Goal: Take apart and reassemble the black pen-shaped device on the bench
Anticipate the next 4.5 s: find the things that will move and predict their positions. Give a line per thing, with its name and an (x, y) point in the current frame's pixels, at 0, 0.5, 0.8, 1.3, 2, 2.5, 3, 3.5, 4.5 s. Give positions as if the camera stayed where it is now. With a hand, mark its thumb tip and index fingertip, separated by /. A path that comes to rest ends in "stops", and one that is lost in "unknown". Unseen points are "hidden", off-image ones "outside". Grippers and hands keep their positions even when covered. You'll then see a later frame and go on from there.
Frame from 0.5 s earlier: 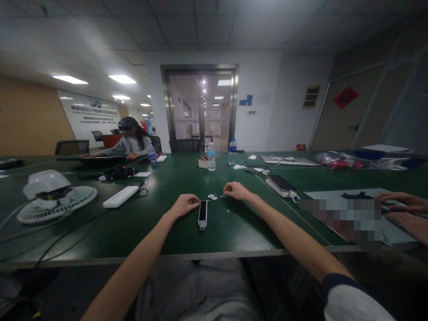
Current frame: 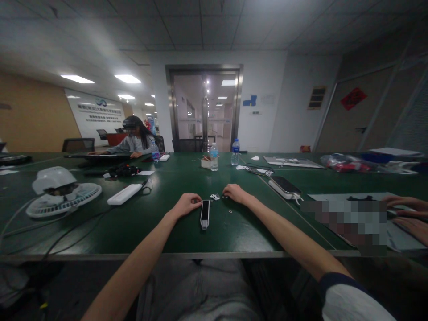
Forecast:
left hand: (202, 204)/(202, 202) (202, 203)/(202, 203) (203, 203)/(202, 202) (202, 203)/(203, 201) (203, 203)/(203, 201) (202, 203)/(202, 202) (201, 200)/(202, 195) (211, 200)/(212, 198) (210, 201)/(211, 199)
right hand: (225, 194)/(223, 195) (226, 195)/(223, 196) (228, 195)/(223, 196) (228, 195)/(222, 196) (227, 195)/(225, 196) (230, 193)/(228, 194) (223, 194)/(221, 191) (212, 198)/(213, 195) (212, 199)/(212, 198)

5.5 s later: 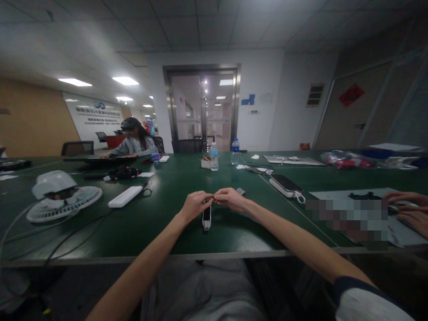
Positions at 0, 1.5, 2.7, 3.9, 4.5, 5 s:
small metal hinge bracket: (216, 197) (216, 197) hidden (212, 199) (200, 191) (197, 202)
left hand: (212, 200)/(213, 198) (201, 203)/(201, 203) (202, 204)/(204, 204) (199, 197)/(200, 196) (200, 191)/(199, 190) (196, 199)/(198, 199)
right hand: (215, 198)/(214, 198) (216, 203)/(214, 201) (215, 206)/(211, 199) (216, 196)/(212, 197) (207, 202)/(200, 195) (218, 202)/(217, 202)

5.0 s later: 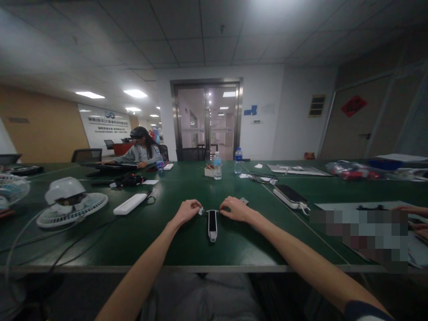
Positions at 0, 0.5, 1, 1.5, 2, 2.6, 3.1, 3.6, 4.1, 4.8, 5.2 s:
small metal hinge bracket: (244, 201) (244, 201) (242, 200) (240, 200) (221, 211) stops
small metal fastener: hidden hidden (229, 207) (229, 207) (229, 207) (229, 207) (229, 207) (229, 207) (228, 206) (221, 208) (219, 209)
left hand: (200, 208)/(202, 208) (204, 211)/(204, 210) stops
right hand: (221, 212)/(220, 211) (220, 214)/(219, 215) (238, 198)/(243, 196) (242, 202)/(243, 199) (222, 212)/(220, 210) (218, 213)/(216, 210) (219, 212)/(216, 209) (226, 201)/(223, 200) (231, 206)/(228, 206) (223, 207)/(221, 210) (222, 209)/(219, 210)

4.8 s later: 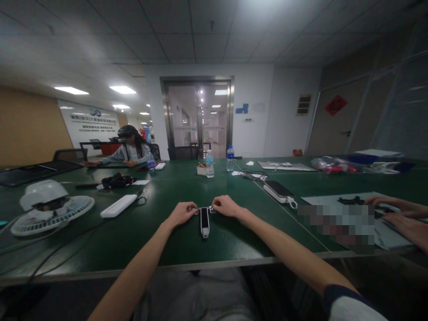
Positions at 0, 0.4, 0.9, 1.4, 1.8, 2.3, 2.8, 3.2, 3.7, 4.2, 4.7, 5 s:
small metal ring clip: hidden hidden hidden hidden hidden hidden hidden hidden (227, 215) (204, 203) (203, 204) (197, 206)
right hand: (215, 205)/(213, 208) (214, 207)/(211, 208) (213, 208)/(211, 208) (212, 209)/(210, 208) (212, 209)/(210, 208) (211, 208)/(211, 207) (211, 208)/(210, 206) (224, 224)/(220, 219) (230, 216)/(227, 215) (206, 205)/(204, 203) stops

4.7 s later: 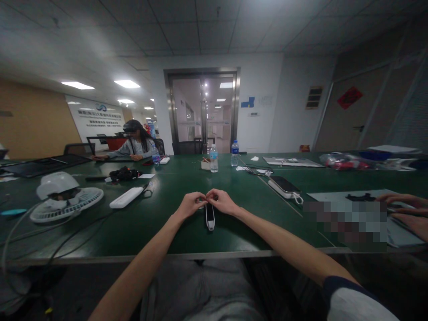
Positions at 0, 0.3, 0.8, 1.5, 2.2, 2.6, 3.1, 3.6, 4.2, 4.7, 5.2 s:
right hand: (208, 200)/(206, 198) (211, 199)/(208, 197) (220, 202)/(219, 202) (223, 196)/(222, 195) (221, 199)/(218, 199) (218, 202)/(217, 202) stops

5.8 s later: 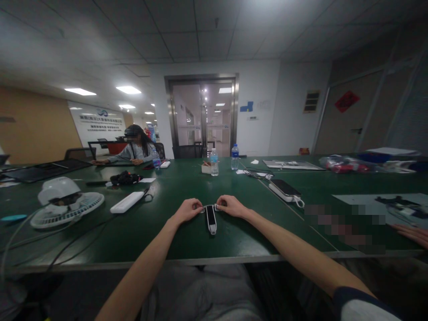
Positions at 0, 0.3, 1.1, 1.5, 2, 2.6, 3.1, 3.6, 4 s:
right hand: (218, 207)/(218, 206) (217, 206)/(217, 207) (217, 202)/(218, 205) (220, 199)/(220, 200) (231, 202)/(232, 202) (215, 202)/(216, 200) (209, 209)/(209, 204) (218, 205)/(219, 205) (218, 206)/(217, 205)

